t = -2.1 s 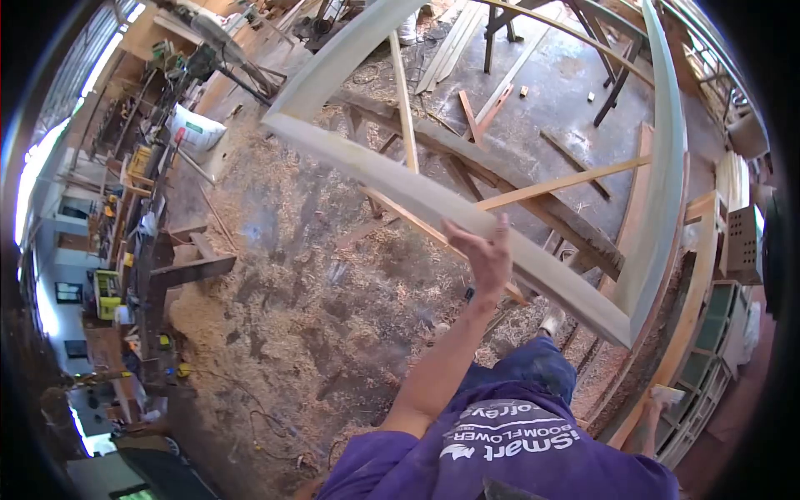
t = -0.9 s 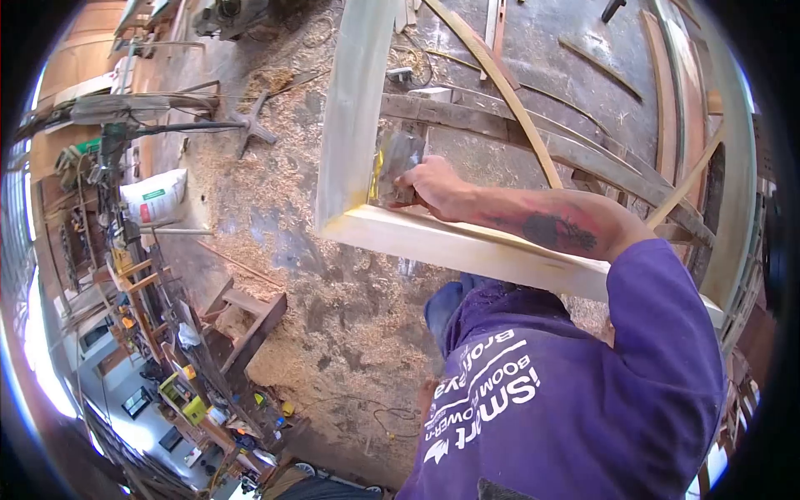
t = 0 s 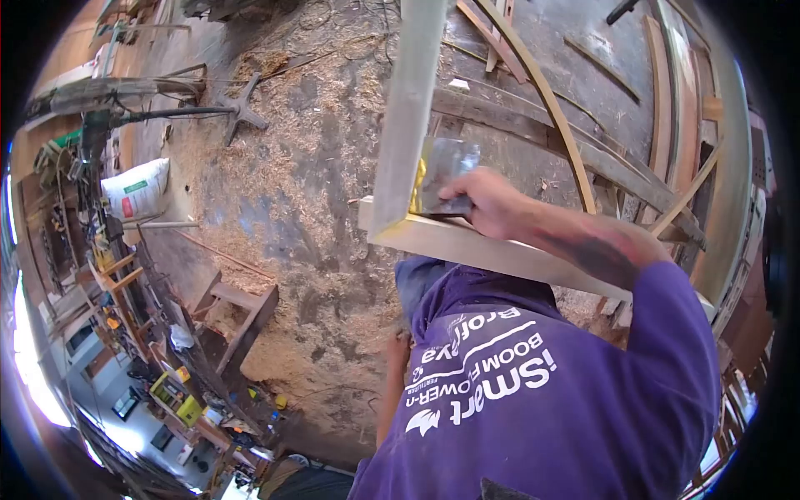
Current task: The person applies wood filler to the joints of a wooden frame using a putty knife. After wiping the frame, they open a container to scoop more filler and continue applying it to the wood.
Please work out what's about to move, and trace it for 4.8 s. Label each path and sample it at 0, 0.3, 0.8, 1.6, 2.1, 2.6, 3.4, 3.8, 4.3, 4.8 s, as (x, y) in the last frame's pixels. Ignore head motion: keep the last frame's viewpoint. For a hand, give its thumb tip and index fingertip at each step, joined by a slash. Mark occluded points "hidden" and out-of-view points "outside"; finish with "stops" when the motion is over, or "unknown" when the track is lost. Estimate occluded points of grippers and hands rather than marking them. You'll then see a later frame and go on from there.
wide metal putty knife: (446, 176) (481, 167) (248, 285) (177, 393) (220, 427) (209, 423) (205, 414) (212, 429) (212, 423) (209, 423)
left hand: (407, 333)/(402, 328) (397, 324)/(393, 322) (302, 316)/(305, 311) (295, 387)/(298, 383) (292, 423)/(296, 420) (214, 425)/(212, 428) (230, 418)/(230, 420) (205, 416)/(201, 416) (203, 411)/(201, 411) (200, 411)/(203, 412)
right hand: (444, 192)/(437, 187) (485, 211)/(470, 178) (255, 303)/(251, 277) (179, 394)/(178, 392) (222, 428)/(222, 427) (210, 424)/(210, 422) (208, 417)/(205, 412) (215, 431)/(212, 429) (214, 426)/(213, 421) (210, 425)/(207, 422)

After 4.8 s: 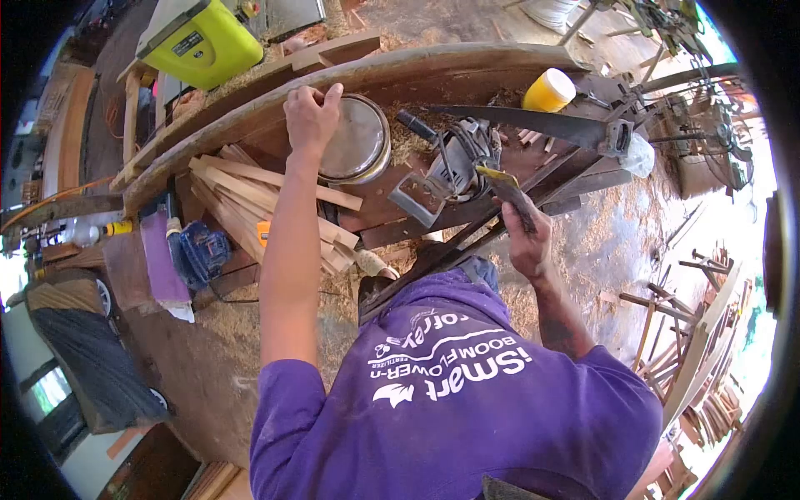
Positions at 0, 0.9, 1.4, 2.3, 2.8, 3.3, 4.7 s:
wide metal putty knife: (508, 196) (369, 125) (391, 120) (379, 133) (391, 109) (479, 82) (406, 94)
round metal can lid: (349, 136) (310, 256) (327, 230) stops
left hand: (340, 90)/(321, 99) (285, 242)/(286, 235) (329, 187)/(330, 142) (332, 194)/(322, 140) (326, 192)/(323, 141) (328, 188)/(323, 139) (330, 192)/(317, 139)
right hand: (510, 207)/(503, 186) (384, 137)/(359, 120) (407, 131)/(388, 104) (397, 144)/(370, 122) (404, 118)/(381, 97) (481, 114)/(479, 111) (408, 92)/(389, 90)

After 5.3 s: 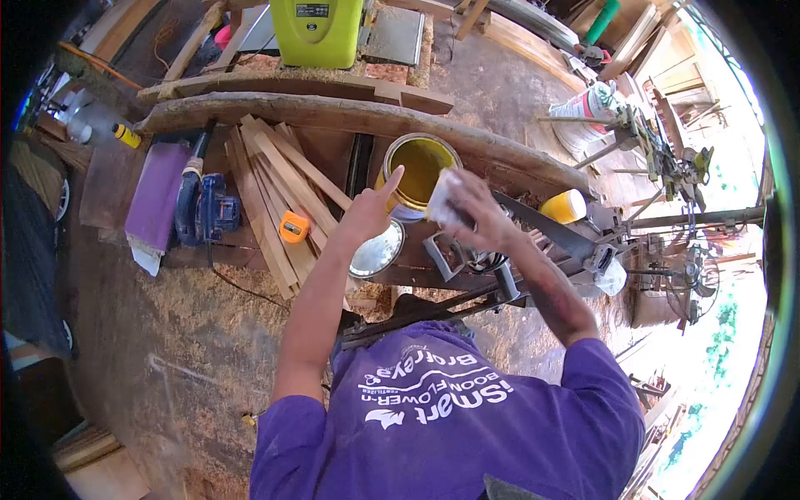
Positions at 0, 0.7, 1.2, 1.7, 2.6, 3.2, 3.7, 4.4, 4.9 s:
wide metal putty knife: (448, 199) (467, 179) (452, 195) (516, 213) (518, 192) (421, 182) (443, 187) hidden hidden
round metal can lid: (376, 247) (376, 247) (376, 247) (376, 247) (426, 172) (421, 167) (421, 167) hidden hidden
left hand: (384, 218)/(400, 166) (381, 219)/(399, 166) (379, 218)/(400, 166) (381, 216)/(405, 166) (399, 141)/(399, 134) (395, 157)/(393, 142) (396, 167)/(395, 147) (571, 385)/(578, 376) (558, 399)/(557, 398)
right hand: (454, 221)/(456, 177) (466, 211)/(469, 171) (447, 226)/(450, 202) (547, 208)/(519, 197) (512, 206)/(512, 183) (417, 196)/(426, 162) (416, 213)/(432, 171) (523, 446)/(519, 447) (463, 465)/(456, 464)

